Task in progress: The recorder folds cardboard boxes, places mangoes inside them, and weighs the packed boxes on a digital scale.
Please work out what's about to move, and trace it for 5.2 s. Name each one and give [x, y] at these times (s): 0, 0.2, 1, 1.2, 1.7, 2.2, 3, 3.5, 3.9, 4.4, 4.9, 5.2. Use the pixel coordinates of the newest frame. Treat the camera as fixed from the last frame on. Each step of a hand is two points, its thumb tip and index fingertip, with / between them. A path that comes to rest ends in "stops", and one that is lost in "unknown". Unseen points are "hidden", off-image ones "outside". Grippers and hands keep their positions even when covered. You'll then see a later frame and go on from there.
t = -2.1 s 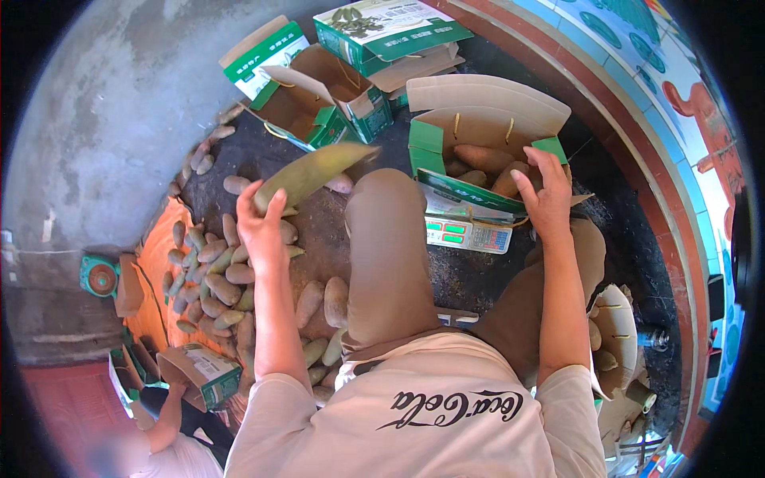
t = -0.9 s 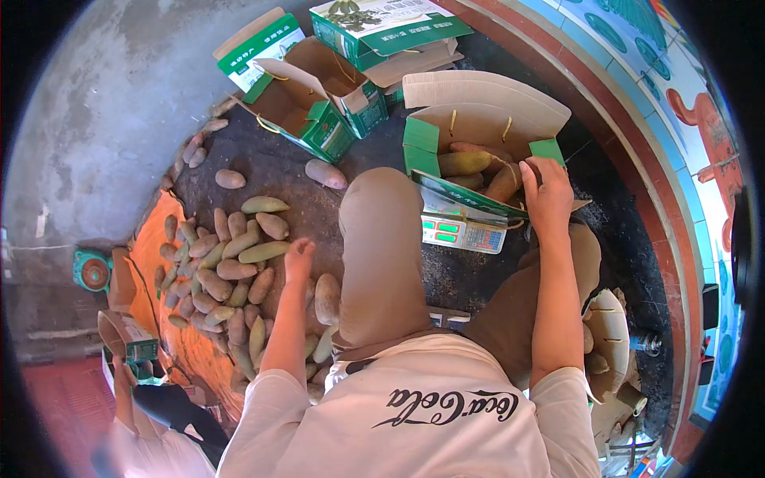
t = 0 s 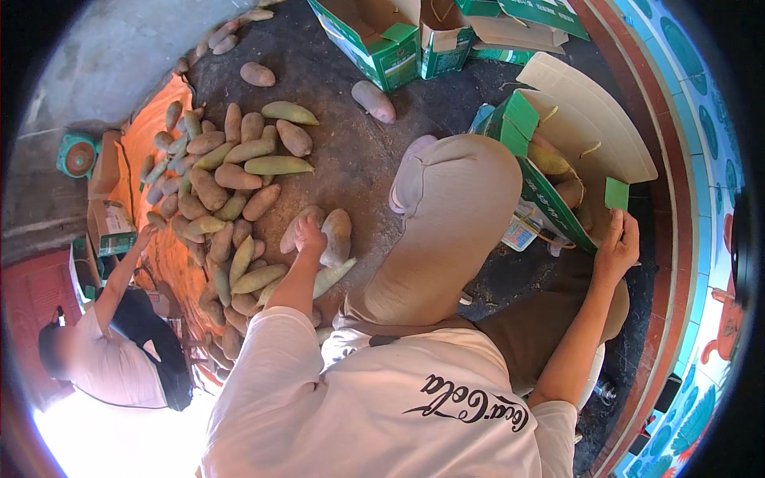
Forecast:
reddish-brown sweet potato: [299, 228] [299, 228] [296, 234] [297, 231] [295, 249] [359, 96] hidden hidden hidden [523, 178] stops
green cardboard box with a large raised lid: [564, 161] [564, 162] [568, 167] [567, 164] [551, 155] [547, 144] [542, 139] [534, 132] [538, 143] [543, 145] [549, 150] [553, 150]
left hand: [321, 235]/[314, 217] [317, 230]/[318, 208] [317, 223]/[314, 212] [311, 235]/[307, 214] [303, 248]/[291, 224] [333, 104]/[309, 81] [470, 84]/[478, 70] [451, 104]/[457, 89] [478, 119]/[477, 97] [489, 129]/[481, 101] [480, 133]/[476, 103] [484, 132]/[478, 102]
right hand: [621, 212]/[619, 211] [621, 215]/[618, 213] [622, 217]/[618, 217] [619, 216]/[617, 218] [608, 206]/[610, 210] [618, 206]/[616, 213] [640, 219]/[632, 221] [646, 216]/[634, 215] [643, 220]/[632, 219] [653, 241]/[646, 237] [668, 253]/[658, 250] [669, 281]/[664, 276]

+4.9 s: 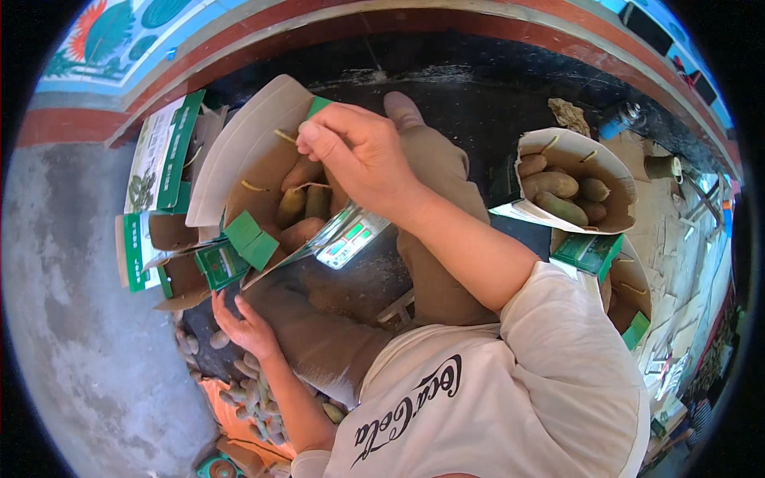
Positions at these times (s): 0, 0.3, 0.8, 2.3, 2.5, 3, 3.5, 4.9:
open green and white cardboard box: [567, 185] [567, 185] [567, 185] [579, 196] [586, 209] [621, 244] [619, 244] [643, 254]
right hand: [308, 136]/[317, 142] [377, 97]/[377, 100] [470, 169]/[474, 161] [501, 192]/[502, 188] [519, 216]/[520, 209] [584, 314]/[586, 312] [577, 267]/[580, 259] [606, 290]/[624, 280]

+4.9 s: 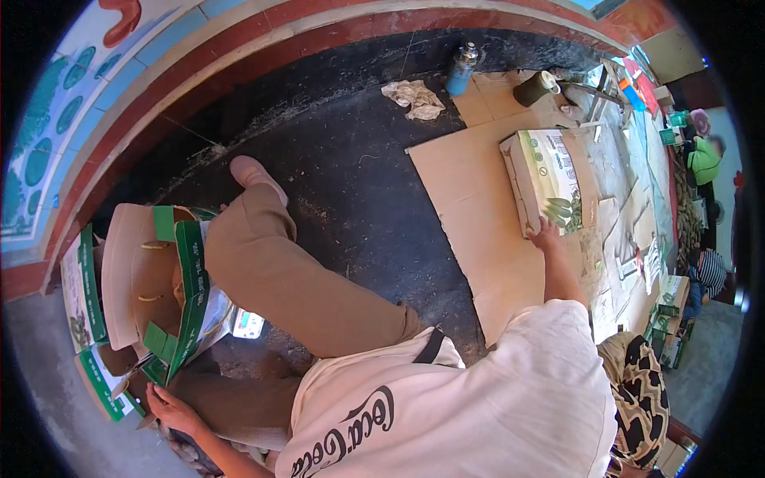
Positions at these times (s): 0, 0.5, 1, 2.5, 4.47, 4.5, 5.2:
green cardboard box with a large raised lid: [161, 287] [161, 287] [160, 297] [164, 294] [365, 308] stops
cardboard box with green end flaps: hidden hidden hidden hidden [628, 128] [624, 113] [139, 259]
left hand: [158, 387]/[150, 384] [173, 379]/[160, 374] [193, 358]/[173, 358] [186, 351]/[180, 354] [150, 342]/[151, 336] [151, 343]/[152, 337] [148, 365]/[150, 352]
right hand: [528, 235]/[543, 216] [444, 260]/[449, 245] [395, 191]/[395, 179] [155, 245]/[151, 241] [633, 133]/[636, 124] [632, 121]/[635, 111] [185, 293]/[180, 281]

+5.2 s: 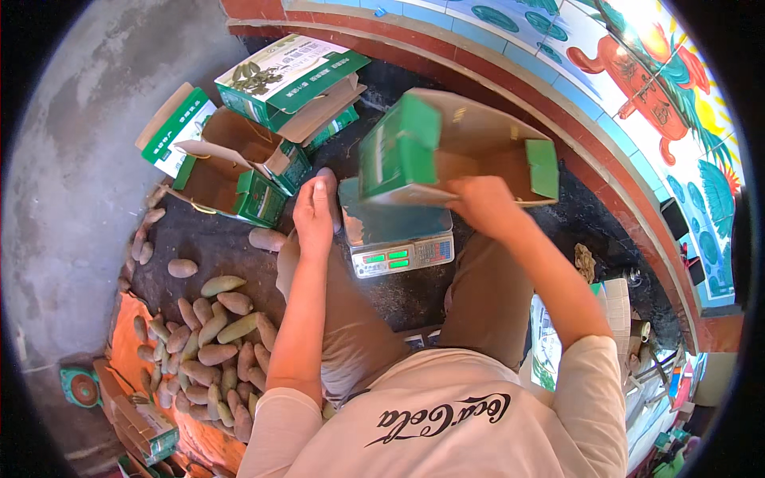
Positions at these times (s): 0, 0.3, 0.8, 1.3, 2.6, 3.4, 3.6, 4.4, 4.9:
green cardboard box with a large raised lid: [580, 325] [580, 325] [580, 325] [587, 329] [589, 356] [578, 345] stops
cardboard box with green end flaps: [457, 149] [413, 185] [417, 187] [413, 189] [412, 189] [415, 190] [415, 188] [413, 189] [406, 192]
left hand: [321, 184]/[327, 180] [336, 188]/[334, 180] [350, 199]/[343, 189] [351, 203]/[342, 194] [353, 206]/[345, 198] [400, 220]/[386, 208] [406, 233]/[394, 216] [418, 238]/[406, 226] [418, 220]/[406, 206]
right hand: [452, 206]/[456, 196] [411, 225]/[417, 215] [544, 225]/[549, 220] [548, 295]/[550, 290] [597, 326]/[605, 323] [571, 251]/[574, 242] [545, 195]/[544, 182] [445, 227]/[441, 217] [433, 233]/[429, 226]

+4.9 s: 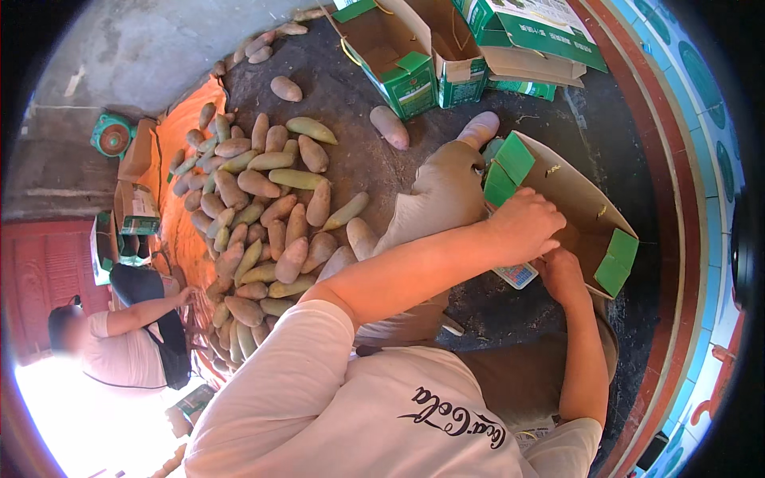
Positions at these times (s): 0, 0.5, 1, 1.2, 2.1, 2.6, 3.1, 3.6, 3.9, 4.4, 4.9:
short greyish-pink sweet potato: [362, 237] [362, 237] [362, 237] [374, 241] [392, 148] stops
slender greenish sweet potato: [347, 212] [347, 212] [347, 212] [347, 212] [344, 216] [339, 213] [358, 139] [530, 178] [548, 206] [544, 233] [544, 233]
left hand: [551, 251]/[554, 230] [371, 145]/[372, 137] [360, 240]/[353, 223] [373, 241]/[365, 223] [369, 215]/[370, 200] [350, 219]/[351, 207] [346, 146]/[332, 129] [534, 172]/[521, 147] [557, 203]/[546, 184] [444, 122]/[450, 107] [359, 245]/[359, 239]
right hand: [540, 265]/[543, 255] [530, 259]/[530, 257] [533, 270]/[533, 257] [538, 270]/[537, 258] [539, 272]/[537, 257] [534, 270]/[533, 258] [523, 260]/[528, 253] [531, 249]/[526, 246] [524, 250]/[526, 246] [529, 255]/[531, 252] [532, 260]/[534, 252]

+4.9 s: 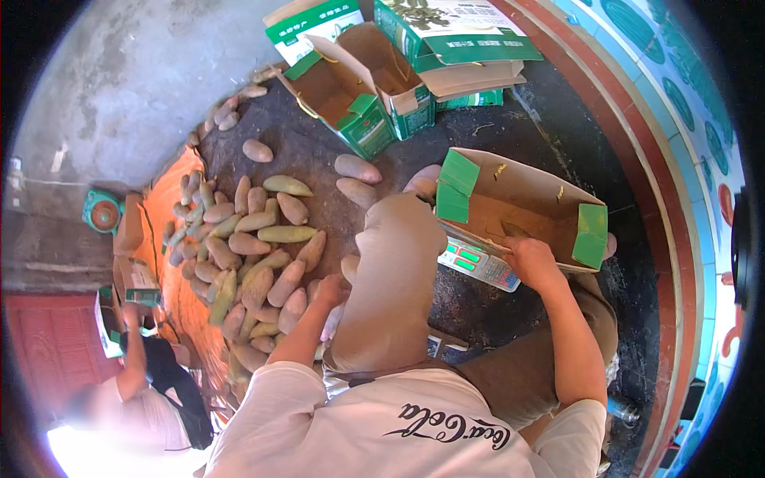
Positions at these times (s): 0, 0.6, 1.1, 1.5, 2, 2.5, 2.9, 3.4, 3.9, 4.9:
large brownish sweet potato: hidden hidden hidden [321, 306] [306, 258] [383, 154] [491, 191] [495, 206] stops
left hand: [343, 288]/[342, 283] [346, 314]/[347, 294] [344, 306]/[341, 298] [340, 317]/[336, 302] [326, 277]/[302, 255] [374, 171]/[337, 138] [504, 200]/[476, 163] [502, 197]/[500, 173] [313, 220]/[308, 210] [306, 284]/[300, 268]

